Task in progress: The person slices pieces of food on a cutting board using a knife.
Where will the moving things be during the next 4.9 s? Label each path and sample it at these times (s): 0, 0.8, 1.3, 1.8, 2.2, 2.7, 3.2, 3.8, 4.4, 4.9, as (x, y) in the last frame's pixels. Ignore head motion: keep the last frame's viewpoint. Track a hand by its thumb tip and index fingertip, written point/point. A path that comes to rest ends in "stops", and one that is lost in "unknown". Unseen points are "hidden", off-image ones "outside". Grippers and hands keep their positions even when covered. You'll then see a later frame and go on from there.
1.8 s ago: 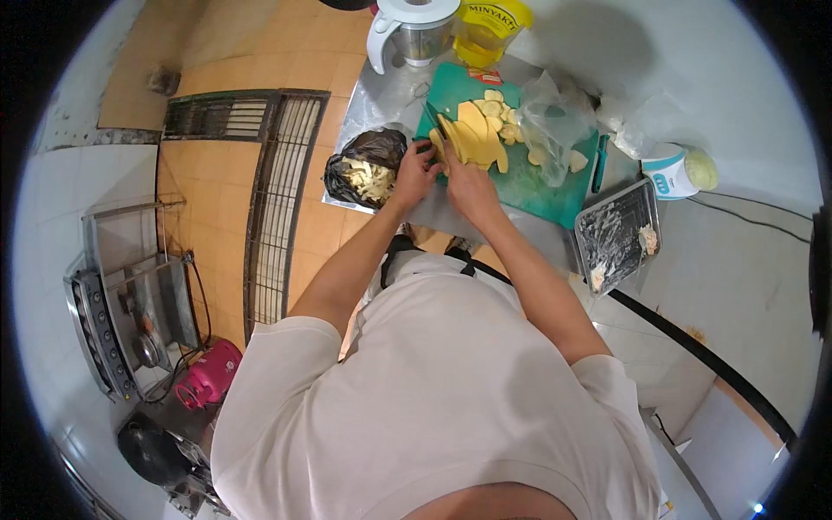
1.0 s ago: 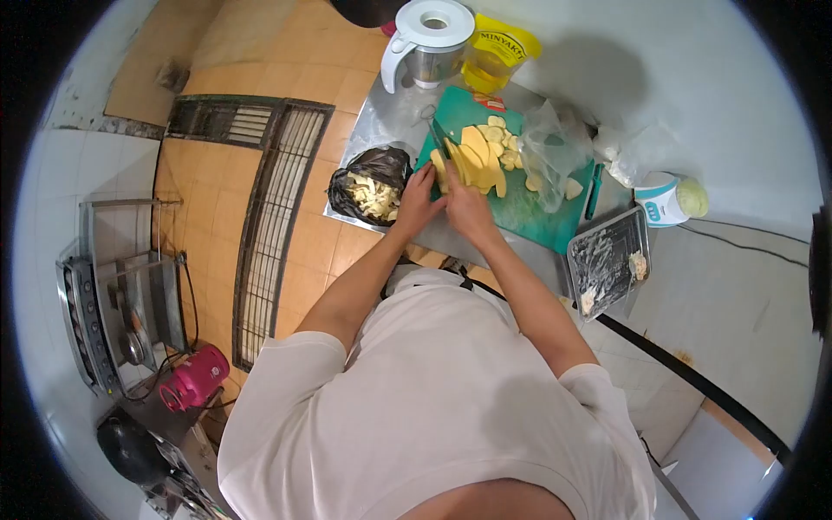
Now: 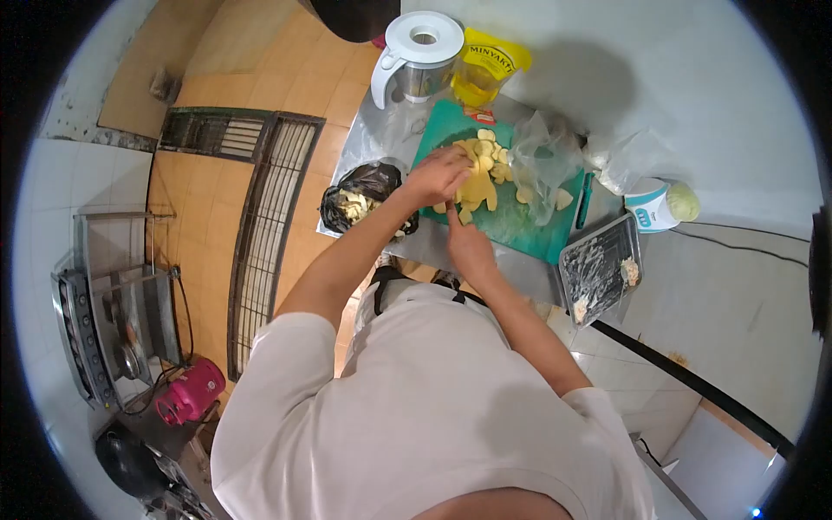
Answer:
left hand: (466, 175)/(469, 164) (486, 187)/(494, 174) (483, 193)/(491, 175) (483, 193)/(493, 173) (482, 191)/(492, 170) (486, 187)/(496, 164) (479, 186)/(490, 162) (478, 184)/(492, 162) (476, 194)/(491, 168) (477, 194)/(489, 165)
right hand: (456, 235)/(452, 200) (459, 226)/(463, 239) (453, 230)/(463, 238) (450, 229)/(463, 237) (449, 227)/(461, 237) (457, 218)/(467, 229) (450, 218)/(463, 226) (451, 216)/(463, 228) (448, 224)/(461, 232) (450, 224)/(459, 233)

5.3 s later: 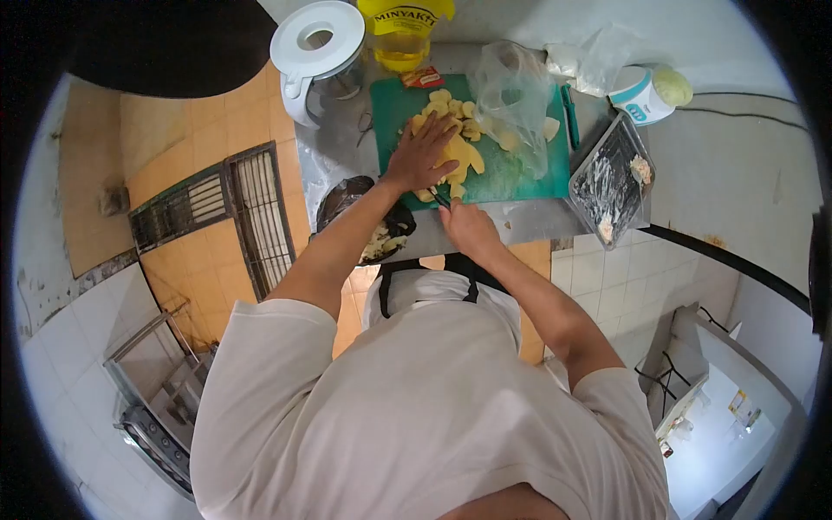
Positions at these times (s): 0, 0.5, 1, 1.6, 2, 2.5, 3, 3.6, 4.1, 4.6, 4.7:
peeled yellow sweet potato chunk: (424, 195) (424, 195) (424, 195) (410, 183) (409, 182) (409, 181) stops
left hand: (458, 164)/(456, 125) (456, 167)/(458, 133) (456, 168)/(461, 134) (417, 207)/(404, 187) (417, 195)/(397, 178) (417, 194)/(396, 179) (420, 189)/(386, 169) (425, 188)/(393, 171) (420, 192)/(397, 175) stops
right hand: (442, 207)/(456, 209) (439, 205)/(454, 207) (438, 203)/(452, 210) (455, 229)/(468, 232) (449, 216)/(459, 204) (472, 213)/(481, 207) (468, 211)/(469, 194) (469, 223)/(460, 192) (467, 230)/(450, 200) stops

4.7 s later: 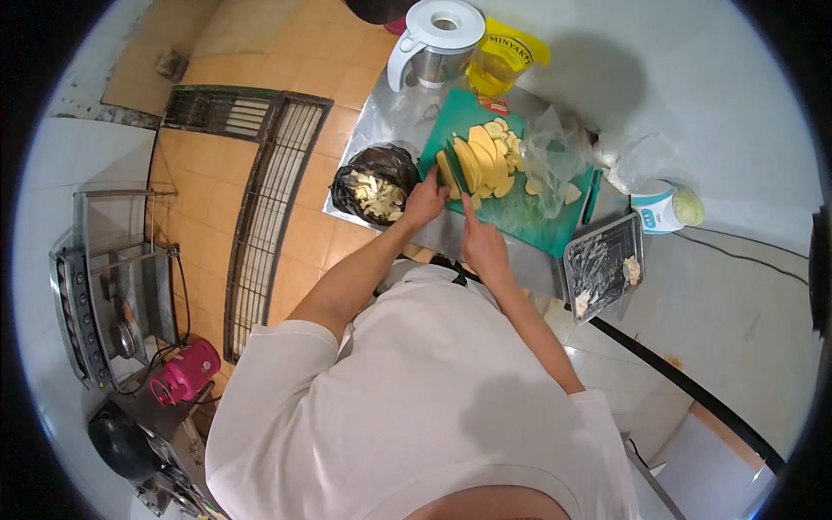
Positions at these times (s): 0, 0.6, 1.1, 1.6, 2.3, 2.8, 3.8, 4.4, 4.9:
dark-bladed kitchen knife: (459, 174) (452, 164) (454, 172) (453, 167) (456, 173) (465, 185) (469, 197) stops
peeled yellow sweet potato chunk: (447, 174) (447, 175) (451, 180) (452, 181) (451, 179) (458, 194) stops
left hand: (446, 188)/(435, 166) (449, 192)/(437, 167) (456, 202)/(441, 170) (457, 205)/(443, 175) (457, 201)/(443, 174) (492, 150)/(493, 139) (504, 169)/(503, 162) stops
right hand: (468, 228)/(468, 195) (467, 200)/(462, 177) (469, 217)/(465, 186) (471, 196)/(463, 171) (474, 219)/(467, 186) (473, 218)/(468, 187) (476, 215)/(486, 225) stops

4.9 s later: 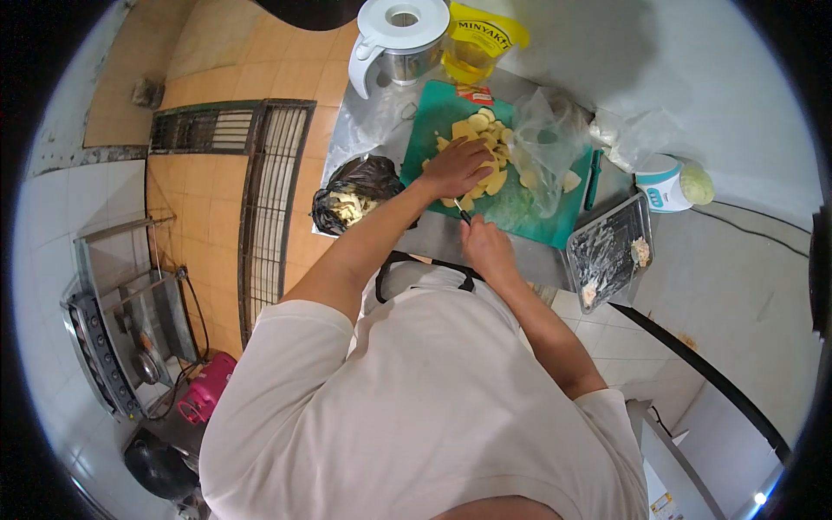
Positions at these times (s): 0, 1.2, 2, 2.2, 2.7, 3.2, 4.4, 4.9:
left hand: (489, 172)/(489, 159) (484, 166)/(489, 155) (479, 161)/(487, 154) (480, 162)/(488, 154) (481, 166)/(487, 153) (483, 170)/(489, 152) (474, 157)/(480, 140) (475, 157)/(478, 137)

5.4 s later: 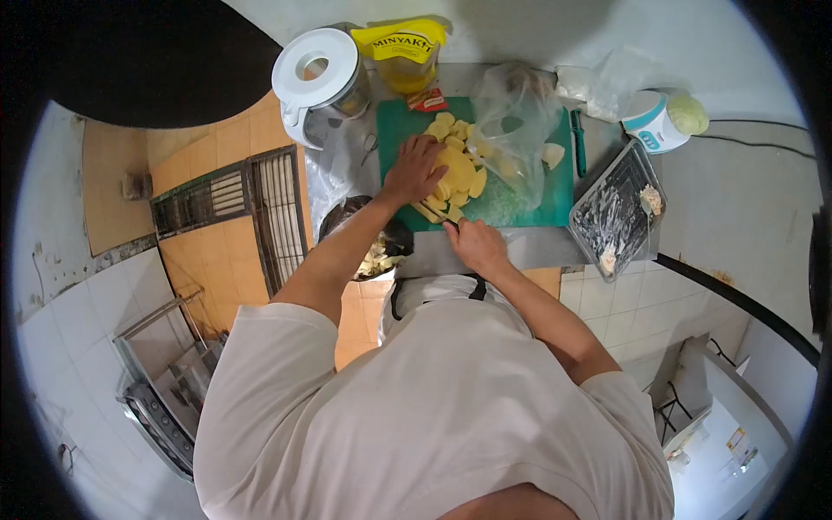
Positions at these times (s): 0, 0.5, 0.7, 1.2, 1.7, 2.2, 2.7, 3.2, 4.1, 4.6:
left hand: (445, 168)/(444, 145) (447, 170)/(443, 146) (447, 171)/(441, 155) (452, 164)/(447, 154) (445, 169)/(445, 145) (443, 170)/(446, 144) (444, 171)/(449, 147) (444, 173)/(448, 148) (412, 199)/(407, 187) (421, 216)/(407, 207)
right hand: (446, 224)/(465, 234) (447, 225)/(465, 231) (449, 226)/(464, 230) (449, 227)/(465, 230) (447, 229)/(464, 233) (445, 224)/(464, 233) (444, 227)/(463, 235) (445, 226)/(465, 232) (443, 219)/(459, 228) (463, 226)/(474, 243)

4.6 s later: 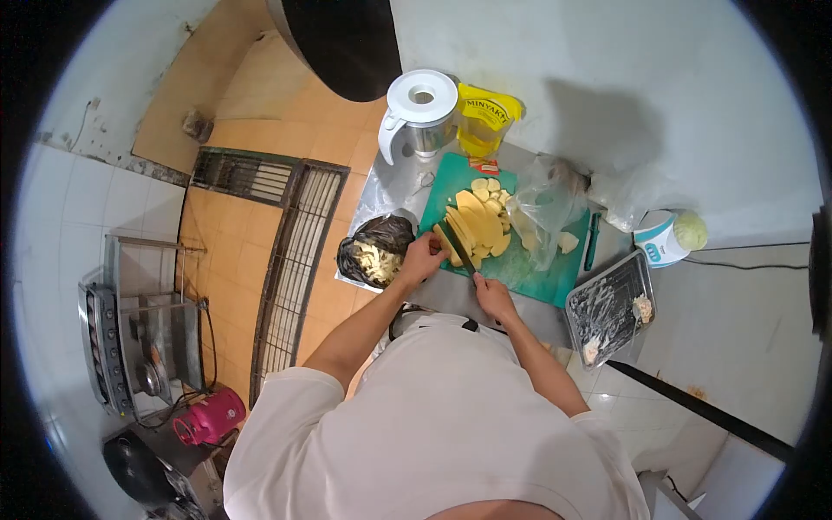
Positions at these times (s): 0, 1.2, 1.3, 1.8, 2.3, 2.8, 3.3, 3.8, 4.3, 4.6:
left hand: (447, 252)/(437, 242) (446, 260)/(438, 244) (448, 262)/(439, 242) (452, 266)/(440, 238) (451, 268)/(436, 234) (452, 269)/(440, 240) (449, 267)/(442, 244) (439, 257)/(441, 239) (478, 237)/(488, 209) (476, 236)/(487, 209)
right hand: (478, 274)/(481, 294) (463, 275)/(473, 286) (463, 274)/(473, 287) (466, 270)/(475, 284) (461, 276)/(472, 290) (458, 276)/(469, 290) (456, 269)/(468, 281) stops

